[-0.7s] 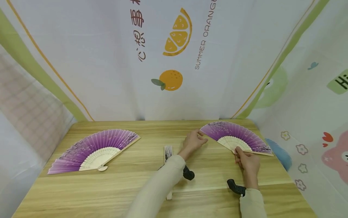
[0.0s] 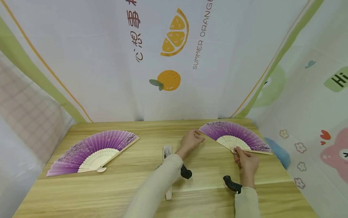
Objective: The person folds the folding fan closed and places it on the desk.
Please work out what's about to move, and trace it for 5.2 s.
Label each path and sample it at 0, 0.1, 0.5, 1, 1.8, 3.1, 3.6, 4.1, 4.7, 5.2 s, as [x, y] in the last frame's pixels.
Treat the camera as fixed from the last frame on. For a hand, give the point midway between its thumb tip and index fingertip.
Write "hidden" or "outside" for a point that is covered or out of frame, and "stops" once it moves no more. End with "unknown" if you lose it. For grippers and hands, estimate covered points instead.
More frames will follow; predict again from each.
purple folding fan with red tassel: [234, 136] [235, 136] [235, 136] [235, 136] [235, 136] [237, 133] [238, 130] [239, 130] [234, 129] [229, 125]
left hand: [200, 137] [200, 136] [197, 132] [198, 131] [201, 132] [200, 127] [200, 124] [200, 127] [195, 123] [187, 121]

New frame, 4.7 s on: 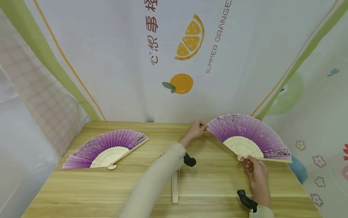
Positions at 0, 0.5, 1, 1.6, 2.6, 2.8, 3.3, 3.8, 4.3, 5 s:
purple folding fan with red tassel: [246, 136] [241, 132] [236, 129] [221, 125] [205, 124] [202, 126] [198, 129] [195, 130] [191, 132] [188, 135]
left hand: [205, 128] [198, 125] [192, 125] [178, 124] [163, 126] [162, 127] [159, 129] [158, 128] [159, 127] [161, 129]
right hand: [246, 158] [247, 153] [243, 151] [229, 147] [214, 145] [212, 147] [207, 149] [203, 148] [199, 148] [196, 149]

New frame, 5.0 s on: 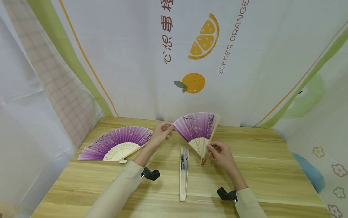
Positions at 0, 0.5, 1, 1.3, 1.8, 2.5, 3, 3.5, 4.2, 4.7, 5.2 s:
purple folding fan with red tassel: [198, 134] [195, 136] [194, 137] [194, 137] [193, 137] stops
left hand: [171, 127] [172, 127] [173, 127] [175, 126] [177, 125] [178, 125] [179, 124] [180, 123] stops
right hand: [205, 148] [202, 149] [200, 149] [199, 149] [198, 149] [197, 150] [196, 150] [195, 150] stops

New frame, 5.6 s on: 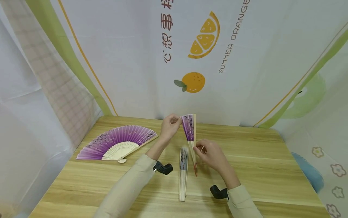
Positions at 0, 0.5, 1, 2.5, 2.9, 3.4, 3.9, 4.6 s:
left hand: [180, 121] [179, 122] [180, 122] [186, 140] [185, 140] [187, 140] stops

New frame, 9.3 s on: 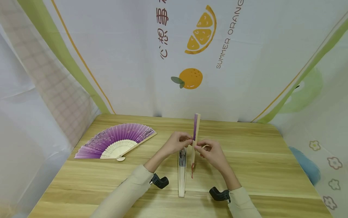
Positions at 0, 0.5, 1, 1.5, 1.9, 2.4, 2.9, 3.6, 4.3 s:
purple folding fan with red tassel: [195, 139] [195, 140] [196, 150] [198, 163] [199, 165] [199, 168] stops
left hand: [190, 141] [190, 143] [191, 152] [192, 165] [193, 168] [193, 172] [193, 172] [184, 164] [164, 155]
right hand: [192, 147] [194, 146] [195, 154] [197, 167] [198, 169] [199, 172] [199, 173] [201, 169] [183, 158]

